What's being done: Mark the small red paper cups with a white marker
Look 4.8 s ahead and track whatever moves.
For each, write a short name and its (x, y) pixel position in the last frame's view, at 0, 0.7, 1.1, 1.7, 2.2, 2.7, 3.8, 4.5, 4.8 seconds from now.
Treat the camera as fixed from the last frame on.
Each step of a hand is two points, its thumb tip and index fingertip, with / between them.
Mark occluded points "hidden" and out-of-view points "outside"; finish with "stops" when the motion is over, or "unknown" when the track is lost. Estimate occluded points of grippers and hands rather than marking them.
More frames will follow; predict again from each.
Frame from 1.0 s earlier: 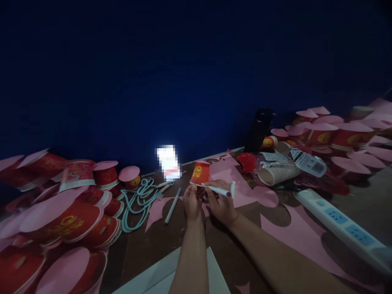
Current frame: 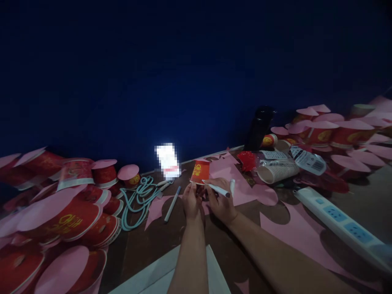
white marker: (217, 189) (219, 188) (219, 188) (219, 189) (222, 183) (224, 180) (220, 187) stops
right hand: (208, 187)/(205, 184) (209, 188)/(205, 185) (209, 186)/(206, 184) (208, 188)/(205, 185) (214, 178)/(213, 176) (213, 176)/(217, 174) (211, 185)/(210, 183) stops

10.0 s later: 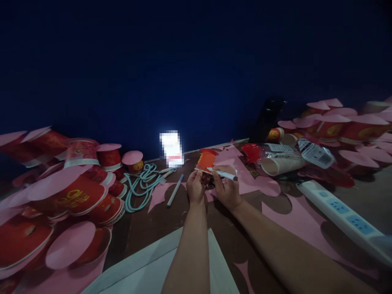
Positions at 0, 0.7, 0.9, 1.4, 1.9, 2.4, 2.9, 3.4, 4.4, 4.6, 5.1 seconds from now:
small red paper cup with pink top: (206, 161) (205, 160) (205, 161) (205, 161) (206, 161) (206, 161) (205, 161) (199, 156) (203, 156) stops
left hand: (202, 169)/(202, 171) (201, 169)/(200, 170) (200, 170)/(199, 169) (200, 169)/(201, 170) (201, 169)/(201, 170) (201, 169)/(200, 170) (201, 169)/(200, 171) (194, 168)/(195, 168) (199, 167)/(201, 167) stops
right hand: (215, 174)/(212, 171) (215, 173)/(212, 170) (217, 171)/(215, 168) (216, 172)/(214, 170) (216, 172)/(214, 170) (215, 173)/(213, 171) (214, 174)/(212, 171) (217, 167)/(217, 165) (222, 167)/(218, 160) (218, 172)/(212, 167) (215, 174)/(210, 170)

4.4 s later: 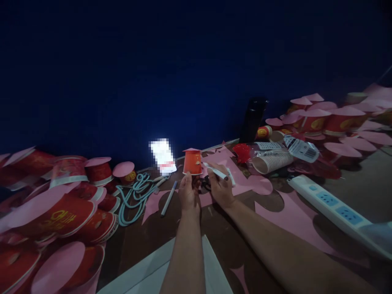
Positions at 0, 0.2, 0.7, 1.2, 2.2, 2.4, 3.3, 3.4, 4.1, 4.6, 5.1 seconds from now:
white marker: (216, 171) (214, 177) (212, 178) stops
right hand: (211, 171)/(207, 165) (207, 177)/(201, 172) (204, 179)/(199, 175) (205, 179)/(200, 175) (205, 179)/(201, 175) (205, 179)/(200, 175) stops

